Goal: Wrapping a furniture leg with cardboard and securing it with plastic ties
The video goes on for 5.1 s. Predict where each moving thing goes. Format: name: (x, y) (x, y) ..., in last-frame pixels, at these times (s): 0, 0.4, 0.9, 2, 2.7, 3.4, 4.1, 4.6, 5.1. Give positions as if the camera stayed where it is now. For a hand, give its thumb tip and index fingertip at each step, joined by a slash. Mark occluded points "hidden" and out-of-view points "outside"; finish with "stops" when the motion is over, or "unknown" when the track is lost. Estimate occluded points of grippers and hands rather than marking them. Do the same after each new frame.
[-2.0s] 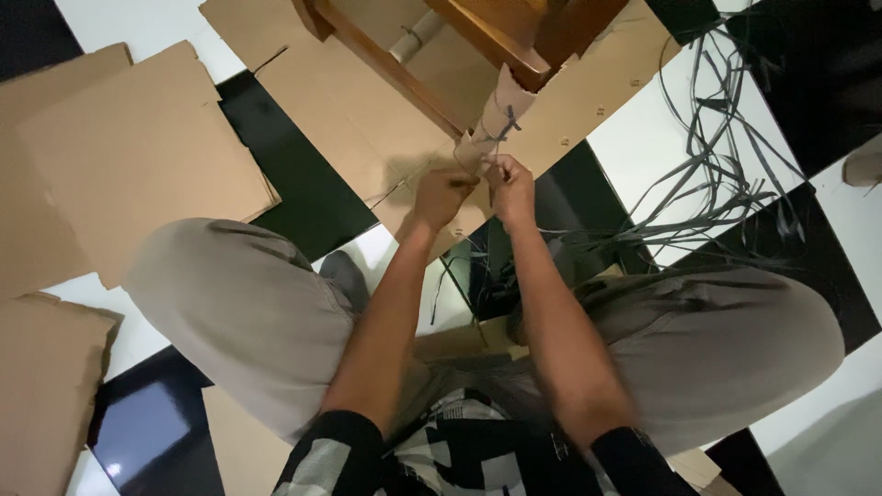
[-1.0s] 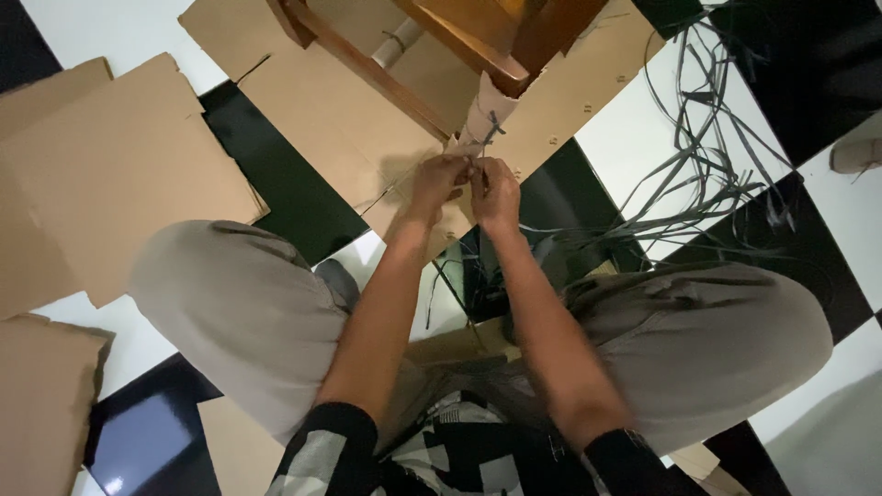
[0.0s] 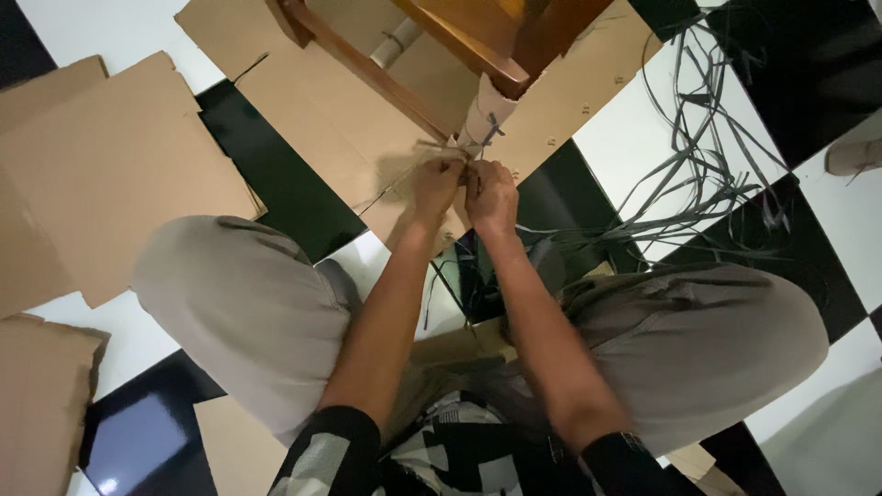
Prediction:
left hand: (453, 160)/(457, 175) (462, 169)/(462, 173) (450, 164)/(454, 168) (443, 157)/(447, 158) (461, 168)/(458, 172) (443, 152)/(443, 155) (435, 156)/(430, 150) (429, 188)/(427, 184) (422, 212)/(420, 208)
right hand: (469, 171)/(471, 167) (470, 172)/(472, 168) (478, 173)/(473, 169) (496, 170)/(497, 181) (497, 174)/(498, 173) (503, 171)/(504, 176) (497, 187)/(496, 187) (497, 200)/(500, 206) (482, 243)/(486, 255)

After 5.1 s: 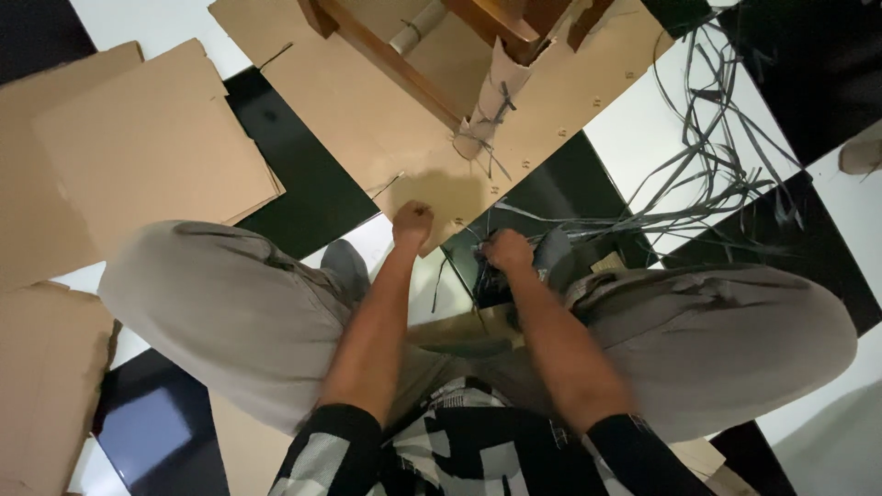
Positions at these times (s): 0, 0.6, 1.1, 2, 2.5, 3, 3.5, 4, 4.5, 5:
thin dark plastic tie: (485, 247) (468, 220) (450, 200) (461, 206) (459, 202) (455, 193) (436, 161) (475, 161) (473, 170) (459, 165)
left hand: (430, 212)/(428, 209) (468, 219)/(464, 210) (442, 193)/(444, 197) (460, 205)/(459, 214) (463, 207)/(458, 212) (439, 186)/(444, 191) (426, 170)/(427, 162) (439, 163)/(443, 146) (438, 141)/(442, 163) (421, 167)/(429, 172)
right hand: (490, 243)/(493, 254) (469, 221)/(466, 219) (471, 230)/(466, 230) (493, 198)/(493, 194) (464, 206)/(476, 200) (473, 204)/(473, 207) (530, 205)/(526, 213) (503, 143)/(506, 154) (486, 140)/(499, 146) (488, 176)/(488, 182)

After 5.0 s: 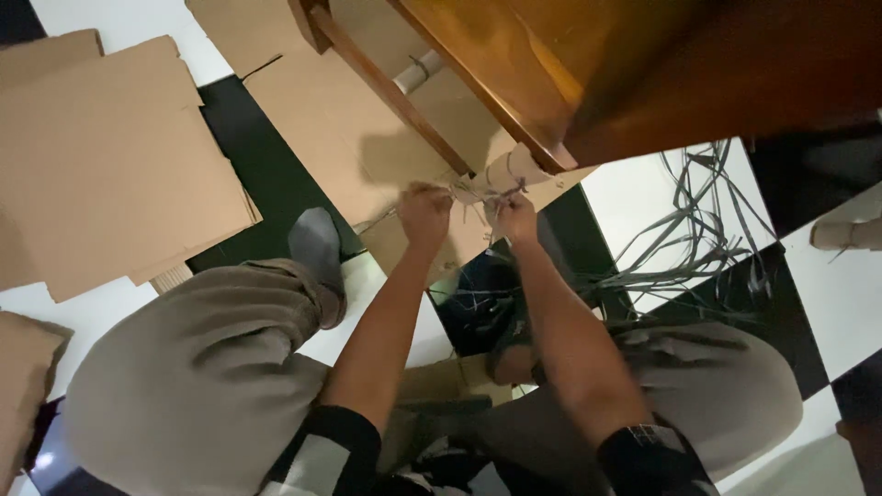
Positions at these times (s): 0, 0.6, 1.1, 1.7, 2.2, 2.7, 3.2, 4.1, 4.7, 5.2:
left hand: (444, 195)/(451, 201) (460, 207)/(461, 218) (467, 209)/(465, 211) (469, 221)/(463, 219) (466, 223)/(469, 216) (461, 214)/(462, 212) (466, 204)/(464, 204) (469, 210)/(474, 206) (465, 211)/(461, 211) (465, 211)/(459, 206)
right hand: (502, 204)/(501, 209) (492, 202)/(489, 220) (478, 219)/(483, 208) (483, 223)/(491, 223) (472, 203)/(482, 204) (474, 212)/(479, 216) (475, 207)/(478, 212) (478, 208)/(480, 212) (477, 209)/(478, 205) (489, 211)/(496, 216)

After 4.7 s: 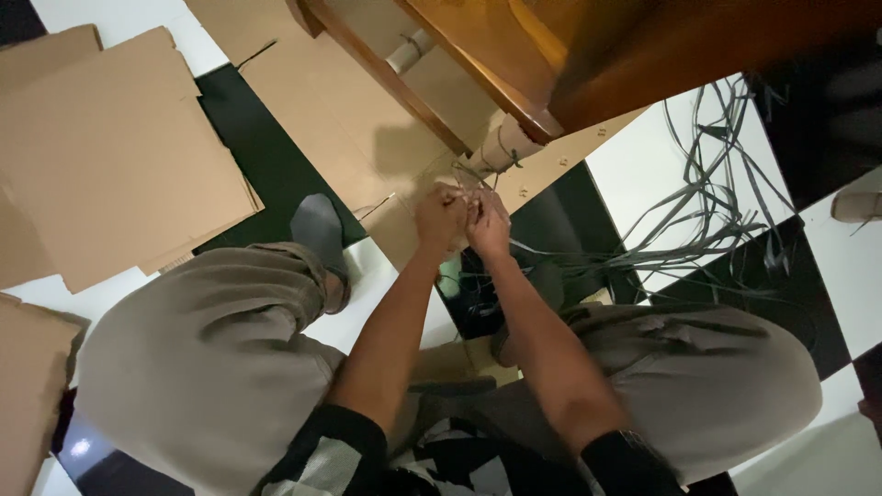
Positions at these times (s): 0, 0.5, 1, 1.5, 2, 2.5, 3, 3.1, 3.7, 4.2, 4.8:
left hand: (462, 197)/(457, 198) (462, 198)/(456, 193) (458, 205)/(457, 196) (451, 187)/(454, 184) (461, 193)/(459, 192) (442, 176)/(437, 178) (452, 186)/(451, 194) (454, 188)/(456, 194) (466, 197)/(466, 200) (469, 207)/(470, 205) (460, 204)/(458, 204)
right hand: (473, 195)/(474, 191) (485, 197)/(492, 202) (487, 208)/(497, 198) (487, 205)/(498, 185) (473, 206)/(479, 193) (486, 190)/(489, 184) (485, 198)/(493, 198) (485, 201)/(492, 205) (470, 208)/(480, 225) (478, 198)/(480, 202) (490, 190)/(488, 204)

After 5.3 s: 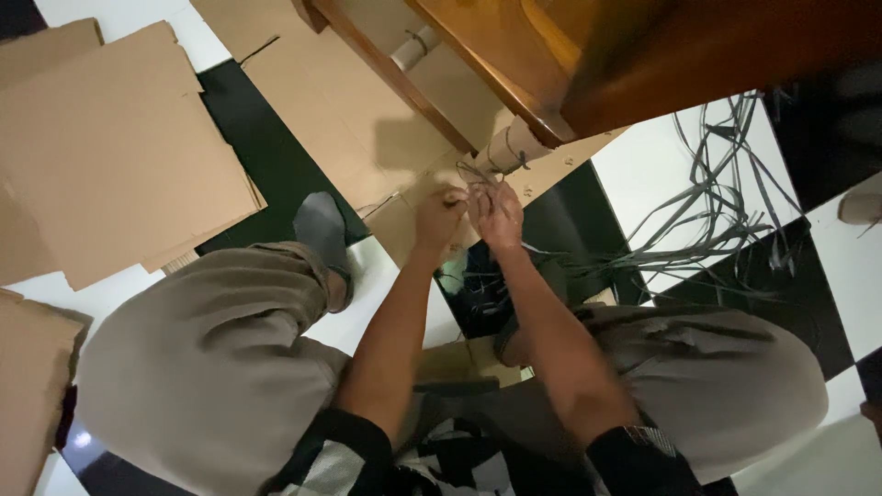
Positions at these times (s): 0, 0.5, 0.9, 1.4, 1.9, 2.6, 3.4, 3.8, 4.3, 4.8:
left hand: (465, 202)/(466, 195) (457, 187)/(459, 192) (467, 186)/(466, 190) (468, 183)/(468, 187) (468, 185)/(465, 188) (472, 187)/(473, 185) (469, 185)/(467, 189) stops

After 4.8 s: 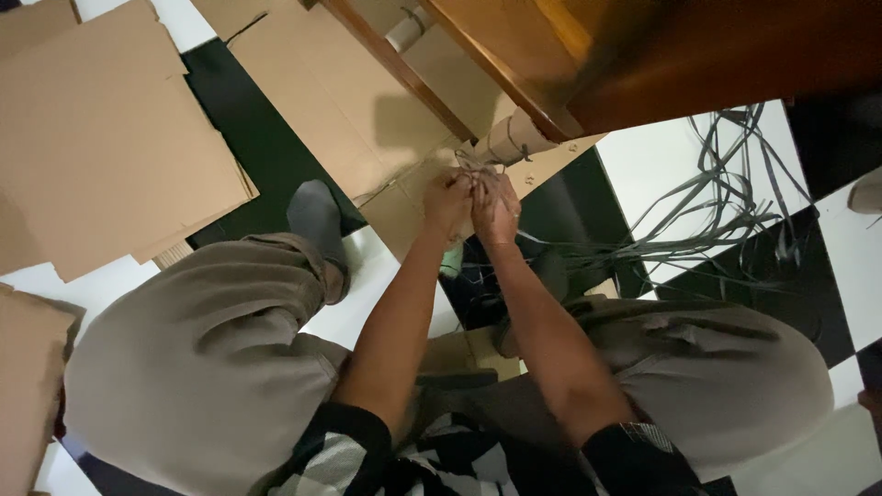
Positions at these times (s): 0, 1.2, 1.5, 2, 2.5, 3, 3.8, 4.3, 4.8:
right hand: (477, 177)/(475, 182) (471, 185)/(473, 184) (477, 184)/(473, 189) (490, 177)/(478, 173) (488, 181)/(482, 167) (474, 177)/(482, 188) (477, 187)/(474, 193) (477, 190)/(481, 190) (472, 193)/(473, 195)

